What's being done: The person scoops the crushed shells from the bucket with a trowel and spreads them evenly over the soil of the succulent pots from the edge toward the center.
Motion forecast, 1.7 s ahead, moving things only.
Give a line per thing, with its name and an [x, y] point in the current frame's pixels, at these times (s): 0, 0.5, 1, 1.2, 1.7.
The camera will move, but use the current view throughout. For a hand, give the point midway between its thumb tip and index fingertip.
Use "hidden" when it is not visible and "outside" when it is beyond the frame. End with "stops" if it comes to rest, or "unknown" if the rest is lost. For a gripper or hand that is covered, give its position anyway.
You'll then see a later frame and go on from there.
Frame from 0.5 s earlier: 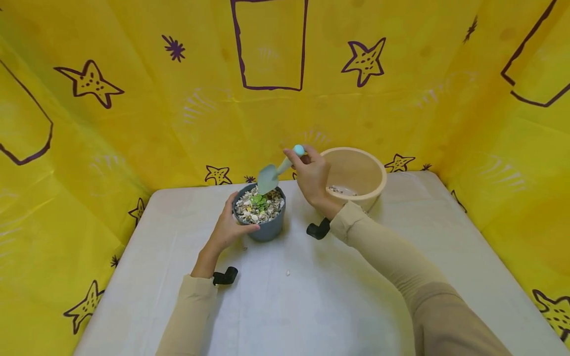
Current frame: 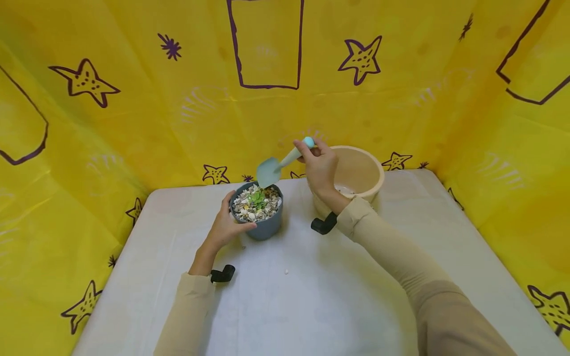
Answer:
light blue trowel: [282, 163] [307, 150] [339, 142] [347, 143] [349, 161]
right hand: [293, 141] [327, 122] [359, 111] [367, 112] [361, 132]

